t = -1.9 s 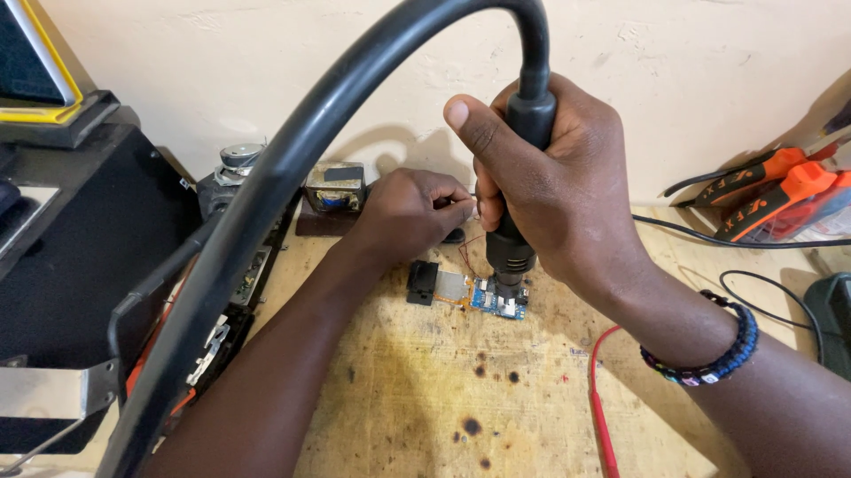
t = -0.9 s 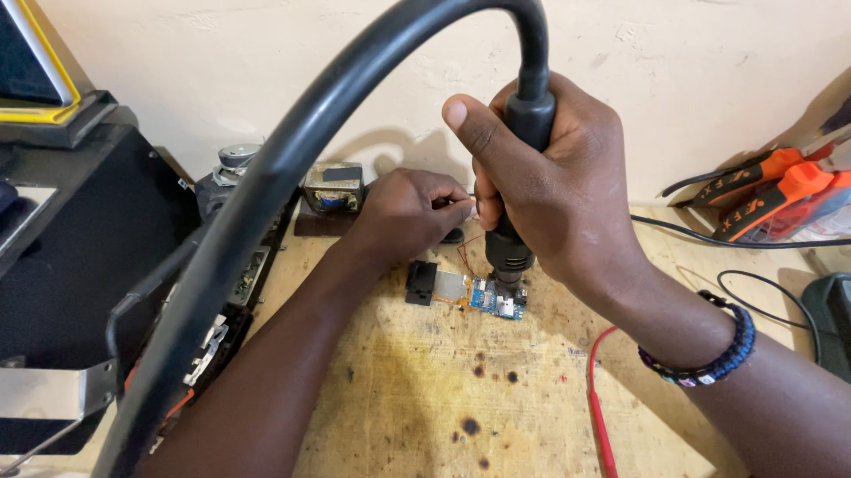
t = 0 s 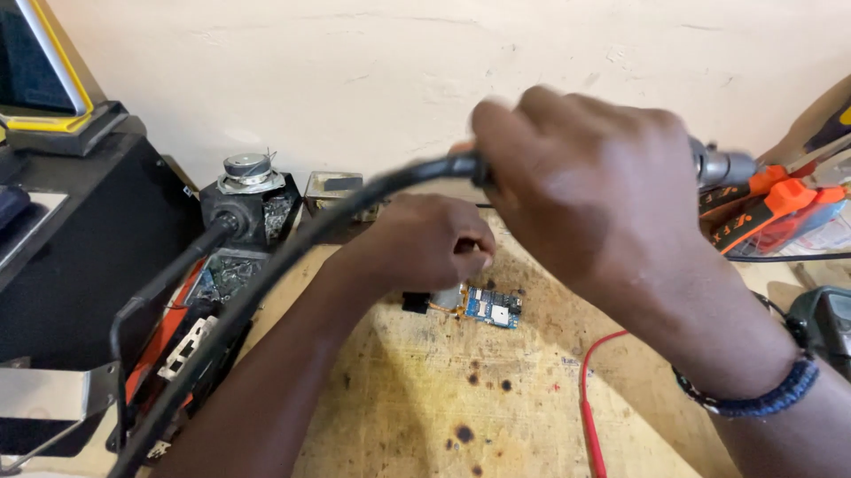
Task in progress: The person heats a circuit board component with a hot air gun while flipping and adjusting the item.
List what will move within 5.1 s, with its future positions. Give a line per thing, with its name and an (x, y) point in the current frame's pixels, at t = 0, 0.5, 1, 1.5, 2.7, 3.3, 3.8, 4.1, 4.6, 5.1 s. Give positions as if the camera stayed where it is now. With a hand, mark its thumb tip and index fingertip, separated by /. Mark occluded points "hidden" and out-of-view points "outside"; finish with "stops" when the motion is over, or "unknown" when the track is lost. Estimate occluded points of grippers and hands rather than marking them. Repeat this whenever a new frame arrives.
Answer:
black hot air gun: (605, 167) (605, 146) (599, 150) (596, 154) (588, 160) (591, 161) (604, 155) (608, 157) (596, 167) (570, 164)
blue circuit board with attached screen: (468, 303) (471, 306) (472, 304) (474, 304) (479, 284) (465, 270) (428, 187) (424, 235) (499, 299) (485, 303)
left hand: (484, 262)/(490, 261) (474, 271)/(493, 284) (465, 285)/(486, 288) (465, 287)/(486, 285) (465, 267)/(474, 271) (487, 268)/(488, 256) (443, 188)/(415, 187) (455, 232)/(455, 223) (522, 327)/(504, 307) (477, 266)/(477, 266)
right hand: (469, 122)/(521, 164) (526, 159)/(508, 194) (520, 159)/(509, 197) (514, 171)/(502, 199) (505, 179)/(492, 203) (501, 175)/(493, 199) (503, 148)/(507, 191) (511, 158)/(506, 185) (515, 177)/(507, 195) (475, 105)/(530, 126)

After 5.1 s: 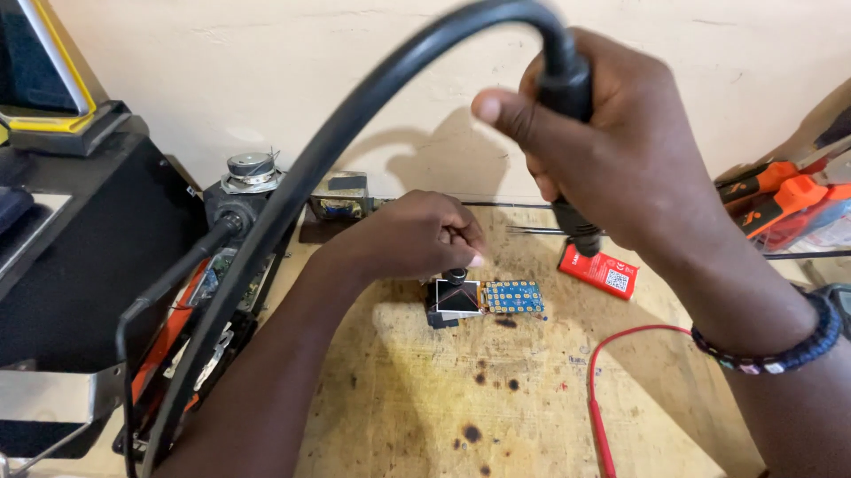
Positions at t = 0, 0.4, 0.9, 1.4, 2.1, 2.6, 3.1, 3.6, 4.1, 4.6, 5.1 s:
black hot air gun: (572, 159) (553, 171) (546, 180) (536, 185) (529, 191) (535, 192) (537, 189) (535, 190) stops
left hand: (479, 262)/(479, 262) (484, 257)/(481, 259) (489, 270)/(485, 272) (476, 226)/(442, 225) (469, 227)/(439, 222) stops
right hand: (476, 100)/(532, 121) (496, 75)/(524, 120) (483, 89)/(518, 126) (484, 96)/(519, 135) (477, 104)/(510, 143) (476, 108)/(515, 142) (478, 109)/(513, 145) (479, 107)/(514, 146) (484, 103)/(521, 137) stops

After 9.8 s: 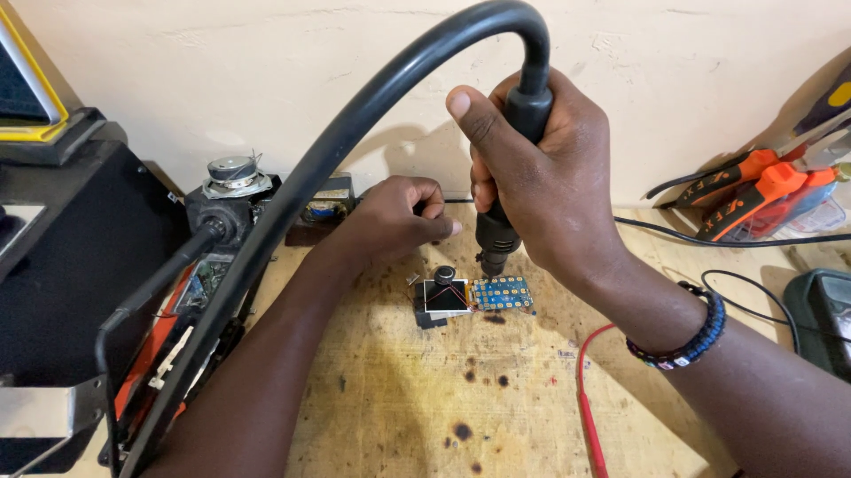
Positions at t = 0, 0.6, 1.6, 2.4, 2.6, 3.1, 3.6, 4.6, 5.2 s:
black hot air gun: (511, 183) (506, 186) (502, 193) (503, 198) stops
right hand: (461, 98)/(496, 127) (455, 99)/(494, 128) (443, 104)/(476, 141) (437, 110)/(476, 153) (440, 114)/(475, 152) (442, 115)/(477, 156) (439, 121)/(476, 156) (440, 126)/(472, 163) (438, 128)/(473, 162)

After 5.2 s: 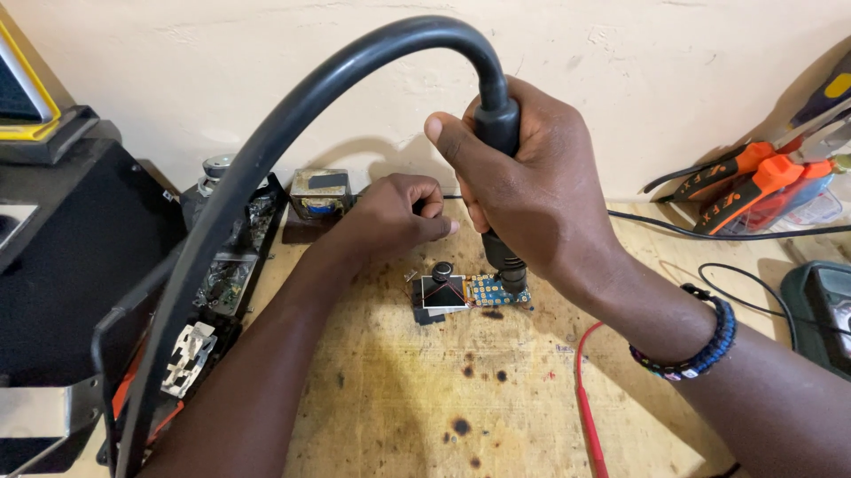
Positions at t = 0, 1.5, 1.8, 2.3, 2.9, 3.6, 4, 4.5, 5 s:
black hot air gun: (503, 197) (511, 181) (512, 178) (513, 176) (512, 177) (509, 177) (508, 180) stops
right hand: (432, 123)/(468, 157) (450, 103)/(489, 138) (455, 93)/(496, 127) (466, 77)/(508, 111) (465, 85)/(502, 114) (461, 82)/(500, 117) (458, 88)/(497, 125) stops

